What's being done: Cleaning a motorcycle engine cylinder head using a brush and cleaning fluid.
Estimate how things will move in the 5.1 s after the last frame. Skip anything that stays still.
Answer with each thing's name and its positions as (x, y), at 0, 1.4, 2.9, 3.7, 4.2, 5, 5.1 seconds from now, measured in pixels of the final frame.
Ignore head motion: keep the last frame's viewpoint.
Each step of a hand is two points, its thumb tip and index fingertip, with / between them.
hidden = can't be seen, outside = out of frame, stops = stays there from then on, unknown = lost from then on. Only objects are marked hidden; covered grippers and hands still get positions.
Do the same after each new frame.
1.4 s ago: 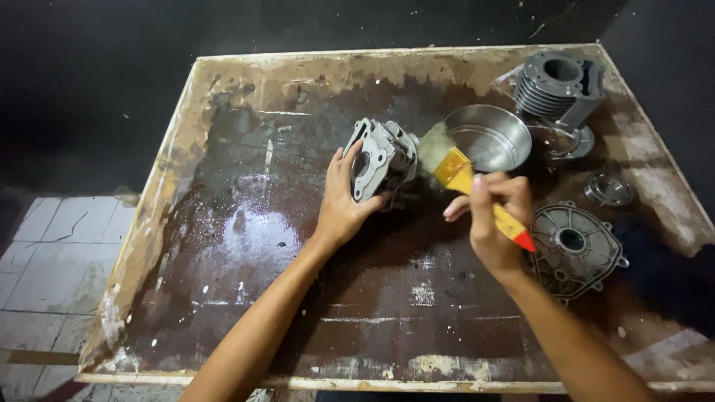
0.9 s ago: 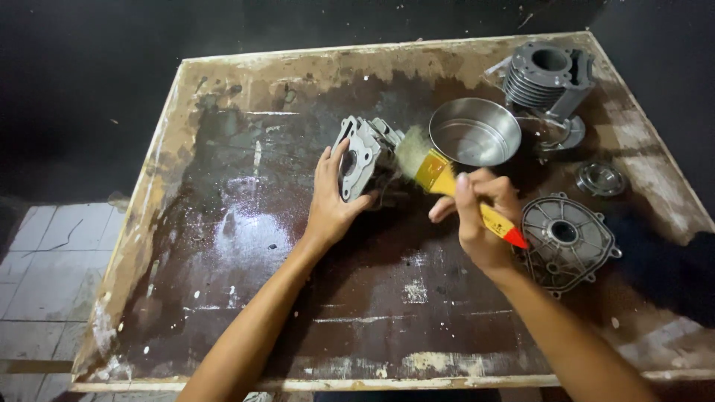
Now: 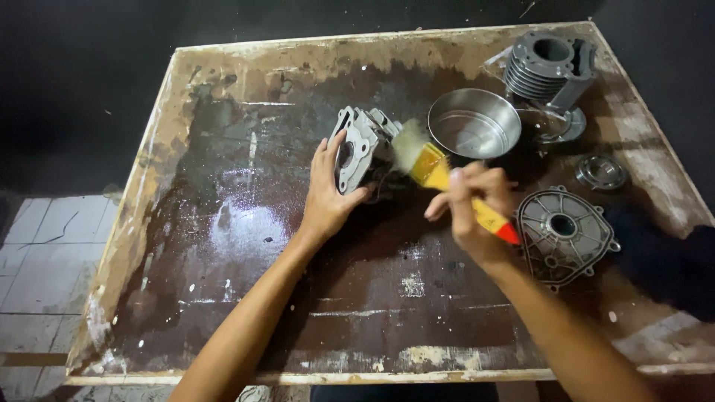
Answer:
yellow paintbrush with red tip: (451, 183) (455, 181) (441, 189) (444, 187) (452, 179) (438, 189) (453, 185)
right hand: (453, 179)/(464, 184) (456, 182)/(470, 184) (441, 189)/(453, 192) (447, 184)/(459, 189) (451, 181)/(460, 181) (439, 188)/(452, 189) (463, 178)/(474, 182)

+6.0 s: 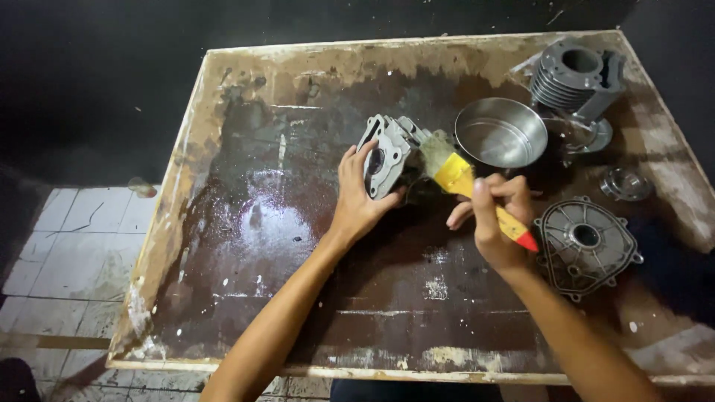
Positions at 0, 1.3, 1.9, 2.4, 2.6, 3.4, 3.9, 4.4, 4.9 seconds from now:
left hand: (400, 193)/(371, 142) (415, 194)/(375, 148) (412, 195)/(376, 148) (410, 192)/(375, 145) (409, 191)/(373, 144) stops
right hand: (478, 187)/(491, 192) (481, 187)/(495, 190) (477, 189)/(491, 192) (468, 196)/(482, 201) (475, 190)/(487, 194) (470, 188)/(482, 192) (460, 189)/(472, 194) stops

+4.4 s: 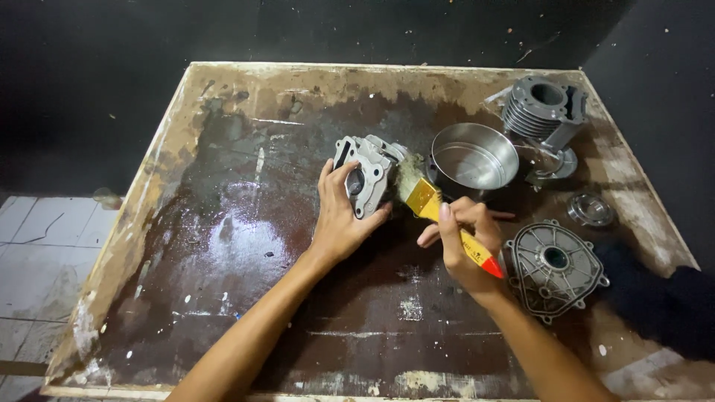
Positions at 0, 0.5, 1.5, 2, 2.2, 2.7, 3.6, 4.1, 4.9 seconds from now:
right hand: (442, 213)/(453, 219) (443, 214)/(454, 219) (451, 207)/(464, 214) (457, 205)/(468, 210) (448, 213)/(459, 220) (456, 209)/(468, 218) (446, 215)/(455, 222) stops

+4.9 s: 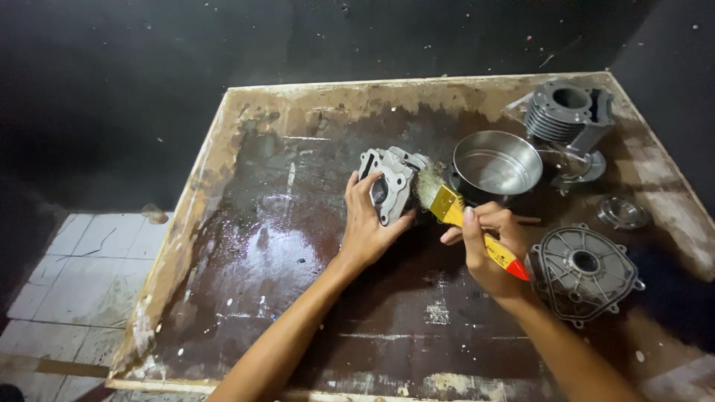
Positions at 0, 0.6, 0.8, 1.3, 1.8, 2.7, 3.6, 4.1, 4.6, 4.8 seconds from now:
left hand: (411, 217)/(375, 173) (409, 215)/(373, 172) (409, 215)/(372, 171) (407, 215)/(372, 172) (409, 214)/(373, 170) (398, 206)/(373, 173) (401, 215)/(378, 180) stops
right hand: (466, 217)/(475, 222) (467, 212)/(475, 216) (463, 213)/(470, 219) (464, 210)/(474, 216) (464, 217)/(471, 223) (479, 207)/(487, 211) (475, 209)/(479, 215) (476, 219)/(482, 227) (457, 222)/(463, 226) (475, 213)/(480, 217)

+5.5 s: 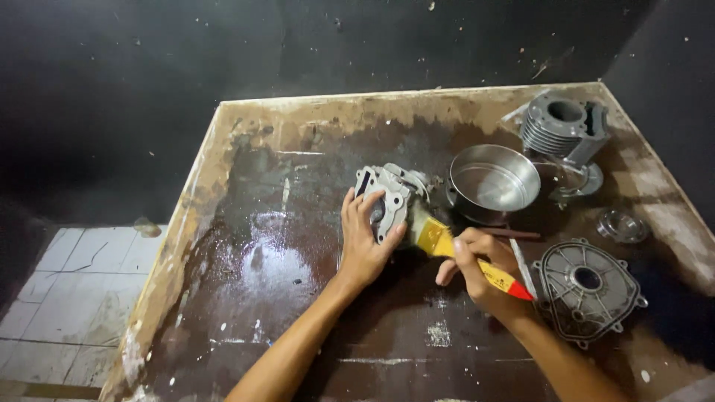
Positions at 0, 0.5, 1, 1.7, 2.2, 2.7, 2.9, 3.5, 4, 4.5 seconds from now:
yellow paintbrush with red tip: (460, 251) (469, 236) (480, 231) (458, 254) (472, 239) (471, 238) (478, 233) (478, 229) (469, 237) (470, 240)
right hand: (456, 248)/(463, 248) (471, 235)/(478, 241) (485, 227)/(492, 234) (449, 245)/(455, 252) (471, 230)/(478, 238) (472, 235)/(481, 240) (479, 224)/(485, 235) (479, 227)/(486, 230) (466, 228)/(471, 236) (465, 232)/(472, 238)

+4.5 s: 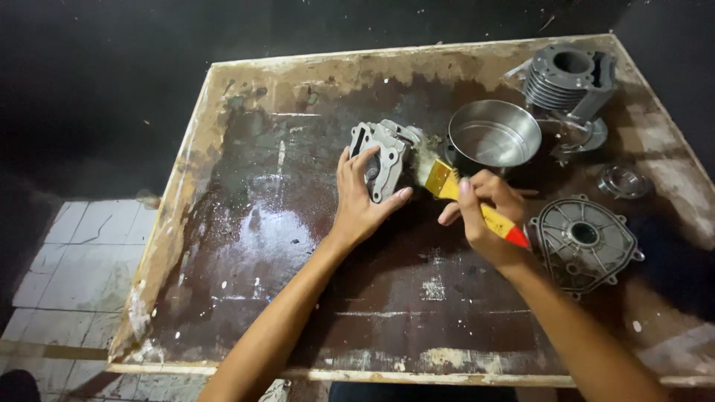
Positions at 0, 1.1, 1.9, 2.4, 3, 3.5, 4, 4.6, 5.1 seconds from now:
yellow paintbrush with red tip: (466, 197) (463, 199) (449, 212) (464, 199) (452, 209) (477, 187) (466, 201) (463, 208) (471, 200)
right hand: (461, 188)/(468, 195) (459, 188)/(466, 200) (440, 201)/(448, 216) (463, 186)/(468, 201) (446, 201)/(442, 217) (478, 181)/(481, 190) (464, 190)/(468, 197) (457, 193)/(448, 218) (465, 192)/(470, 198)

